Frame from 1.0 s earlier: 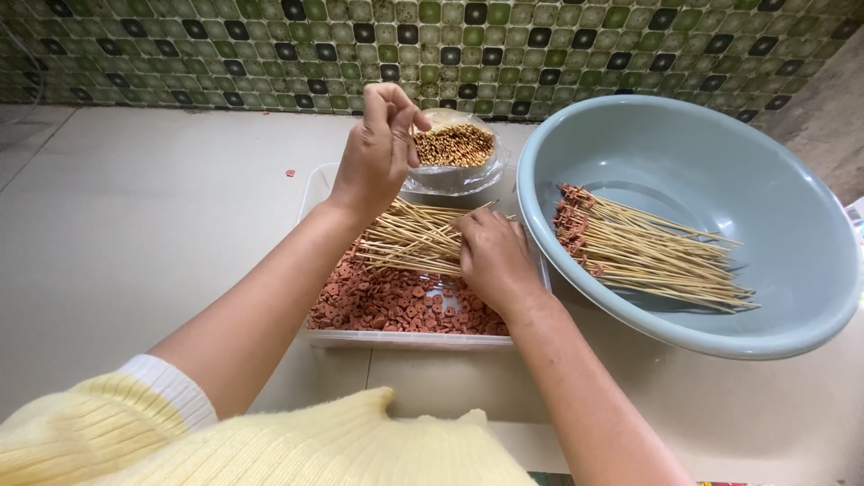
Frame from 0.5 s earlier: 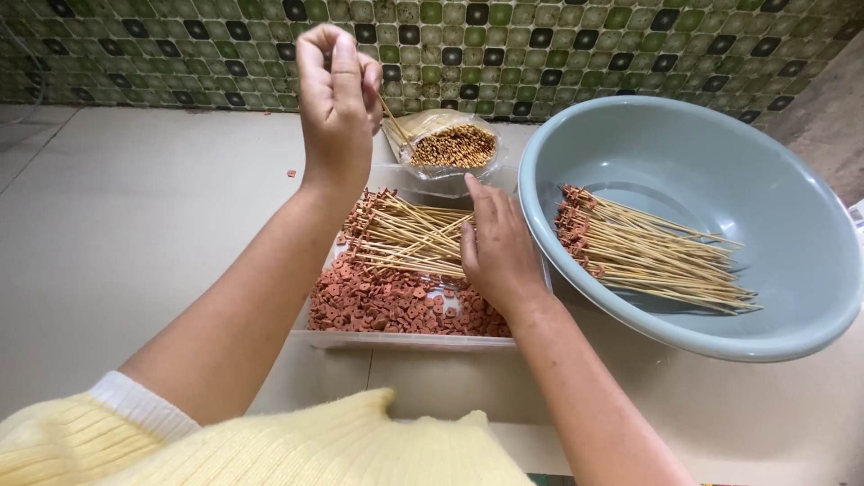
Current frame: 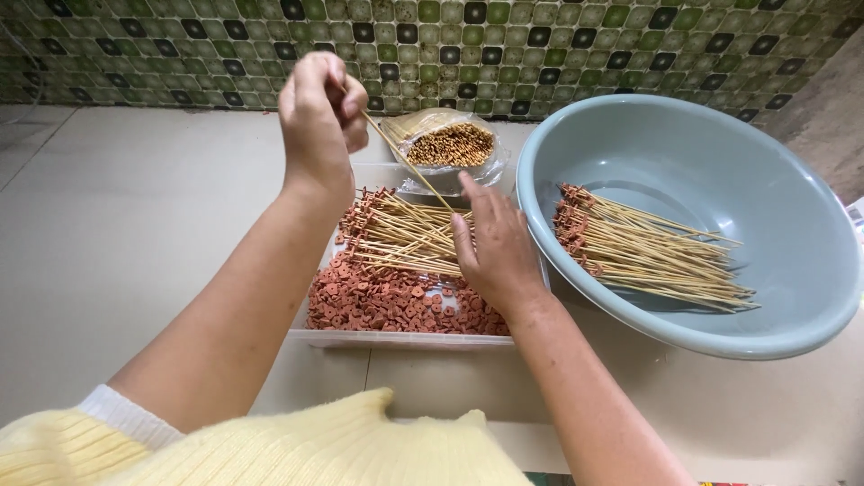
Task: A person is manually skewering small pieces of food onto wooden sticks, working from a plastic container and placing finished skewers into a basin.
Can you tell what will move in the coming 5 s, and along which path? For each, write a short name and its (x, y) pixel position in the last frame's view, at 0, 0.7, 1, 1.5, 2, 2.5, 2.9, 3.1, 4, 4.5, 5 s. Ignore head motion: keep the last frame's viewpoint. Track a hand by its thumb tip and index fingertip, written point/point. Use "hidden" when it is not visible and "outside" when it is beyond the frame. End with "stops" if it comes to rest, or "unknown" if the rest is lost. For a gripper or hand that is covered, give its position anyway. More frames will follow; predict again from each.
thin wooden skewer: (409, 163) (426, 186) (421, 193) (421, 201) (424, 202) (424, 203) (430, 198) (426, 199) (425, 204) (426, 208) (428, 210)
small reddish sausage slice: hidden hidden hidden hidden hidden hidden hidden (407, 184) (375, 173) (379, 185) (383, 189)
left hand: (326, 67)/(337, 85) (407, 200)/(399, 188) (468, 322)/(466, 312) (470, 339)/(454, 329) (479, 317)/(451, 320) (466, 326)/(447, 312) (440, 221)/(433, 217) (416, 186)/(413, 178) (381, 178)/(374, 166) (381, 187)/(382, 174) (385, 184)/(379, 175)
right hand: (455, 220)/(457, 177) (468, 224)/(457, 217) (469, 226)/(455, 221) (465, 231)/(456, 234) (460, 231)/(458, 235) (462, 232)/(459, 238) (474, 237)/(450, 207) (473, 239)/(443, 207) (476, 241)/(447, 219) (479, 245)/(448, 223) (475, 246)/(447, 228)

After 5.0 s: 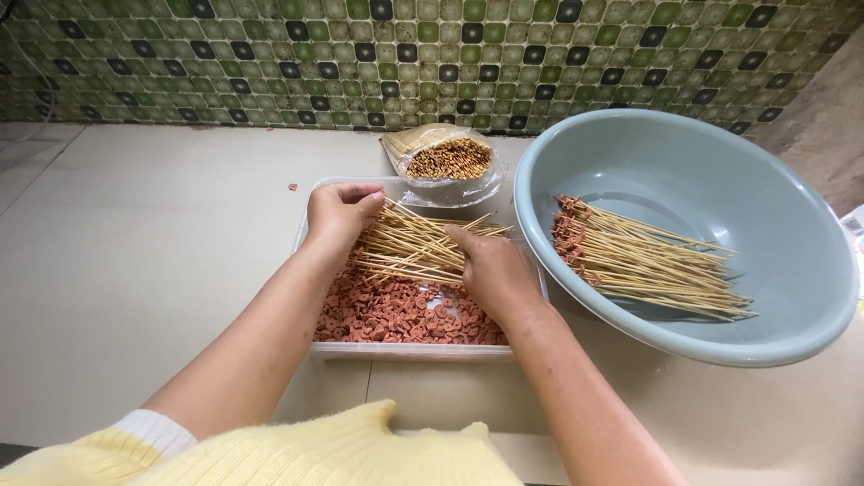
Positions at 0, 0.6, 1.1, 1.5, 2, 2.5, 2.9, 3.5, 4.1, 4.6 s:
thin wooden skewer: hidden hidden hidden hidden hidden hidden hidden (429, 139) (428, 178) (429, 203)
left hand: (384, 195)/(379, 186) (398, 211)/(390, 192) (408, 238)/(410, 233) (397, 233)/(392, 223) (436, 180)/(435, 174) (433, 180)/(434, 181) (436, 179)/(431, 180) (428, 101)/(429, 104) (387, 122)/(394, 123) (460, 288)/(458, 293)
right hand: (473, 255)/(445, 237) (468, 253)/(453, 250) (469, 254)/(455, 254) (468, 253)/(451, 239) (468, 260)/(453, 257) (465, 260)/(453, 257) (465, 261)/(453, 257) (473, 261)/(452, 244) (462, 239)/(448, 208) (479, 250)/(458, 223)

